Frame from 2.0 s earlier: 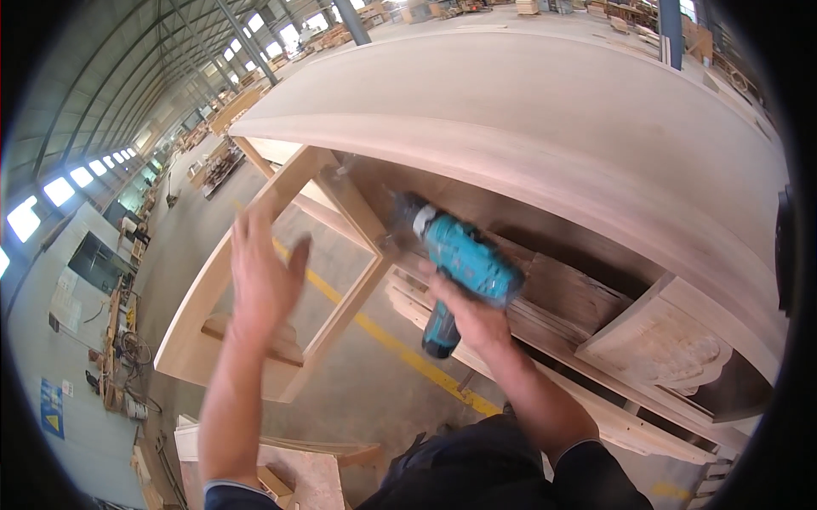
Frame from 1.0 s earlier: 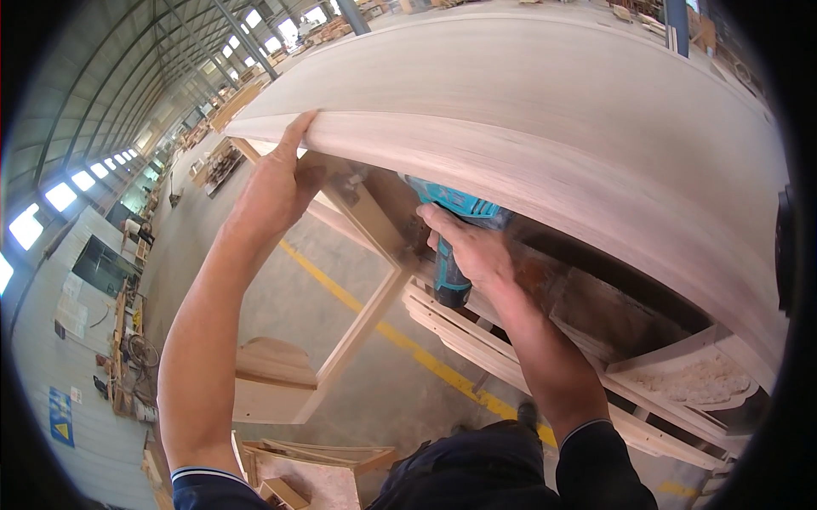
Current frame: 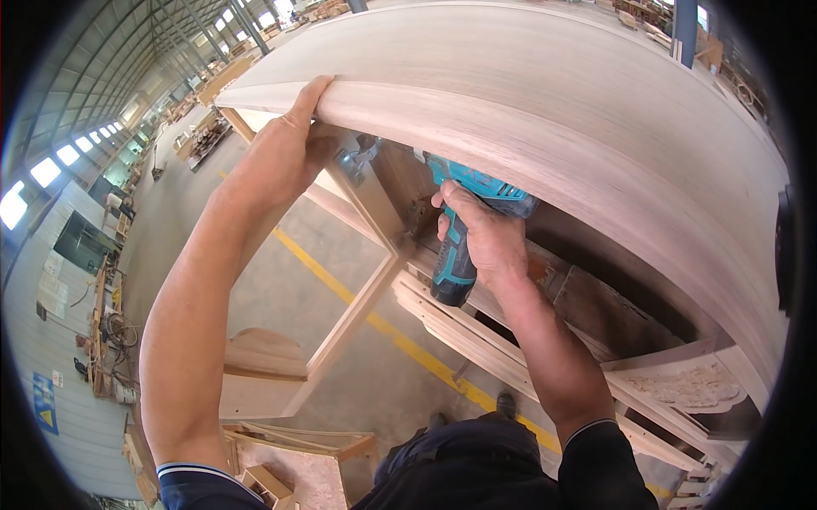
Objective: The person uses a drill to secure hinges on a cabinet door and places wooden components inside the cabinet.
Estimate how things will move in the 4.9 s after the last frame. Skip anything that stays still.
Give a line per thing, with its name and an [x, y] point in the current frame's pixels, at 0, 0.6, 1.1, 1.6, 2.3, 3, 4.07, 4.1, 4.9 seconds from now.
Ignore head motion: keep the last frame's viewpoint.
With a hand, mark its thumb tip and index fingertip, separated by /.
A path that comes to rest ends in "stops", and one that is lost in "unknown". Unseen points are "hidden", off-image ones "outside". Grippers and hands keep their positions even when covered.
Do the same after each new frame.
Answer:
teal cordless drill: [470, 198] [493, 206] [490, 207] [488, 206] [475, 197] [478, 193] [481, 199] stops
wooden cabinet door with carved panel: [283, 283] [287, 277] [296, 271] stops
right hand: [444, 185]/[444, 185] [468, 203]/[464, 198] [467, 206]/[462, 204] [466, 205]/[462, 190] [453, 190]/[449, 184] [456, 192]/[450, 187] [454, 197]/[449, 195] [454, 197]/[449, 197] [456, 205]/[448, 198]

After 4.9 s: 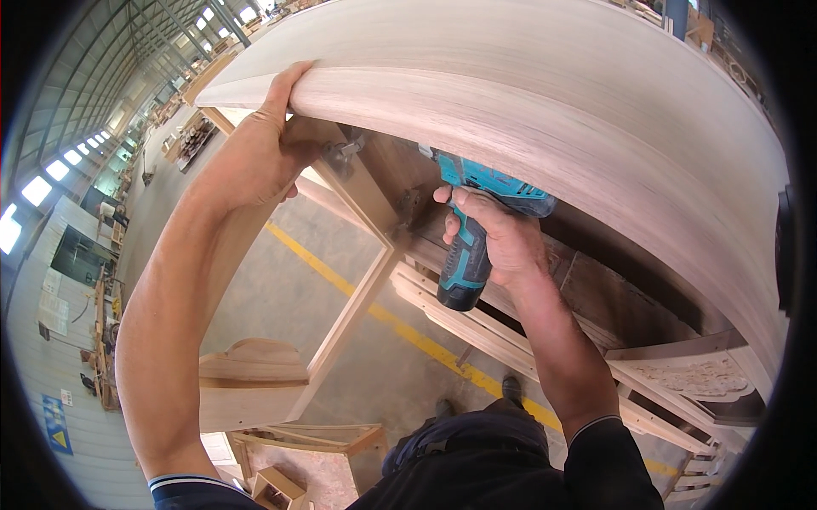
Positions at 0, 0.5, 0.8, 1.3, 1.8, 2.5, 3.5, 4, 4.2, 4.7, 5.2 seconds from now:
right hand: [454, 196]/[445, 188] [458, 193]/[443, 187] [461, 194]/[446, 189] [459, 198]/[448, 184] [464, 198]/[445, 190] [459, 193]/[438, 193] [449, 203]/[433, 203] [451, 209]/[441, 196] [447, 212]/[438, 195] [442, 209]/[435, 219] [440, 217]/[439, 210]

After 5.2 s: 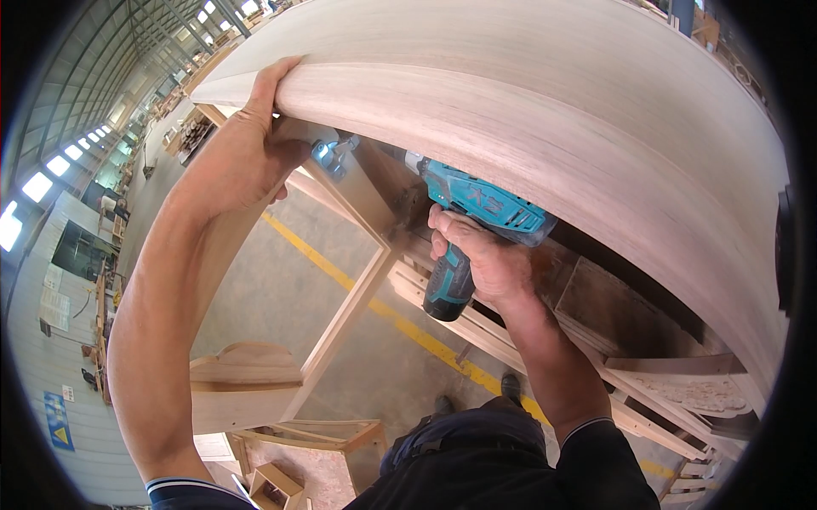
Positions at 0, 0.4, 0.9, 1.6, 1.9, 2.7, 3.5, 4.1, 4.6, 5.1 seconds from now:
teal cordless drill: [474, 201] [473, 200] [468, 197] [455, 191] [517, 317] [536, 421] [589, 432] [574, 449] [575, 456] [574, 458]
wooden cabinet door with carved panel: [277, 279] [277, 279] [277, 278] [265, 276] [262, 280] [351, 381] [562, 342] [568, 318] [578, 311] [581, 308]
left hand: [303, 150]/[303, 58] [300, 152]/[303, 56] [299, 150]/[300, 55] [299, 152]/[304, 62] [200, 291]/[197, 228] outside/[344, 480] [609, 431]/[626, 377] [598, 407]/[639, 355] [613, 412]/[649, 349] [622, 411]/[664, 347]
right hand: [437, 221]/[436, 213] [437, 218]/[435, 211] [437, 207]/[431, 214] [422, 209]/[418, 194] [488, 348]/[485, 325] [522, 432]/[523, 424] [577, 445]/[581, 436] [558, 460]/[572, 437] [559, 465]/[570, 449] [559, 463]/[563, 457]

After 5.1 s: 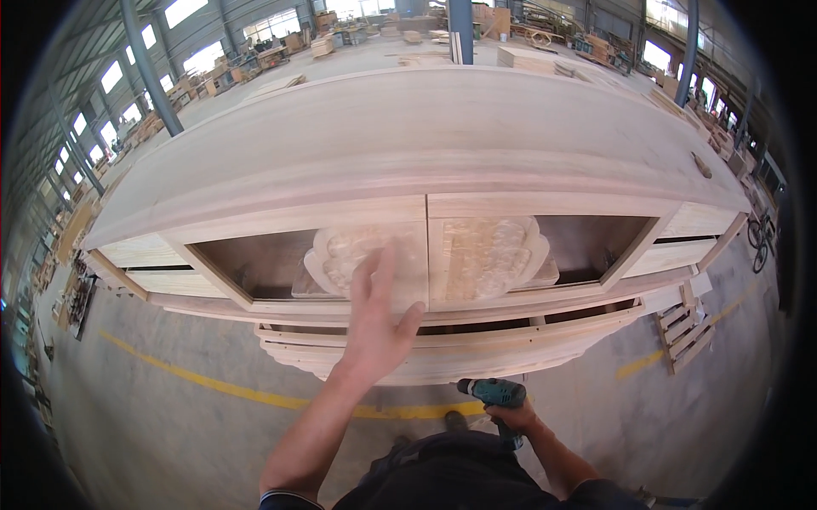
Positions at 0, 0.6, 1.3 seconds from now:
left hand: [416, 307]/[387, 246] [419, 303]/[420, 244] [413, 278]/[430, 227]

